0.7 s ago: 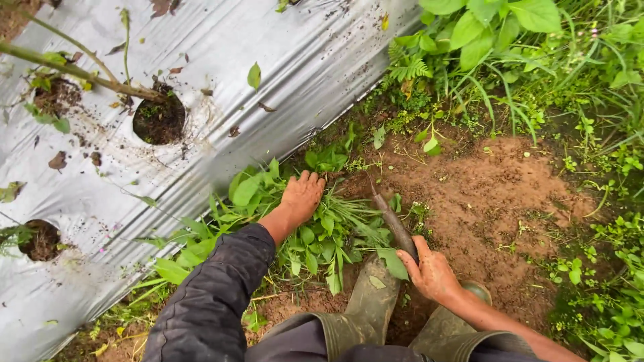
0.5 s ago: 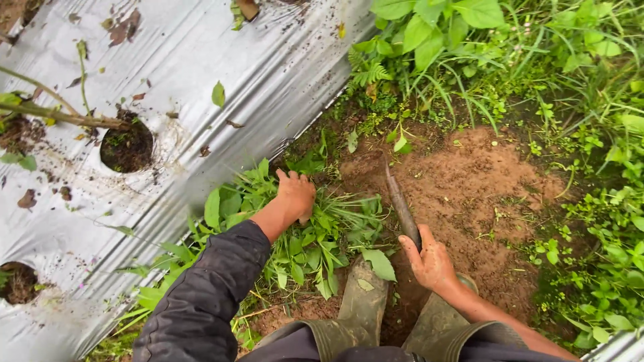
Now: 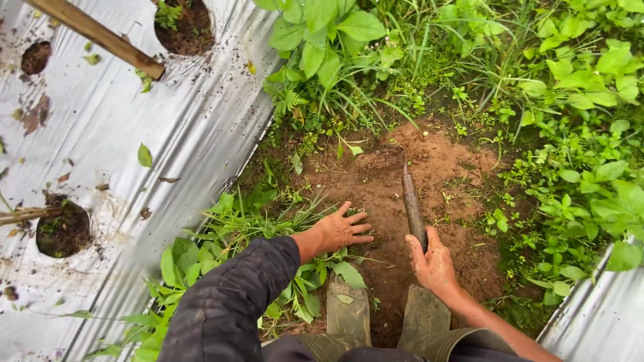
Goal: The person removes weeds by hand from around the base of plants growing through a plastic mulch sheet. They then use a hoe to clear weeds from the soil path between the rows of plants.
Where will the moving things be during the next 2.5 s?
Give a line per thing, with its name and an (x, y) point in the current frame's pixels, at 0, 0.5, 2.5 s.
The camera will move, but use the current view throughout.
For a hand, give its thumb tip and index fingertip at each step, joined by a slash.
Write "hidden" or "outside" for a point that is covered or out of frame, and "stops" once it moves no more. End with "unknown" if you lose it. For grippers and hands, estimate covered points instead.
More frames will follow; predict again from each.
small hand hoe with wooden handle: (411, 199) (397, 195) outside
bunch of loose green weeds: (294, 269) (283, 259) hidden
left hand: (341, 241)/(368, 238) (286, 229)/(284, 228) (568, 244)/(582, 247)
right hand: (408, 238)/(415, 236) (397, 231)/(403, 232) (628, 273)/(616, 280)

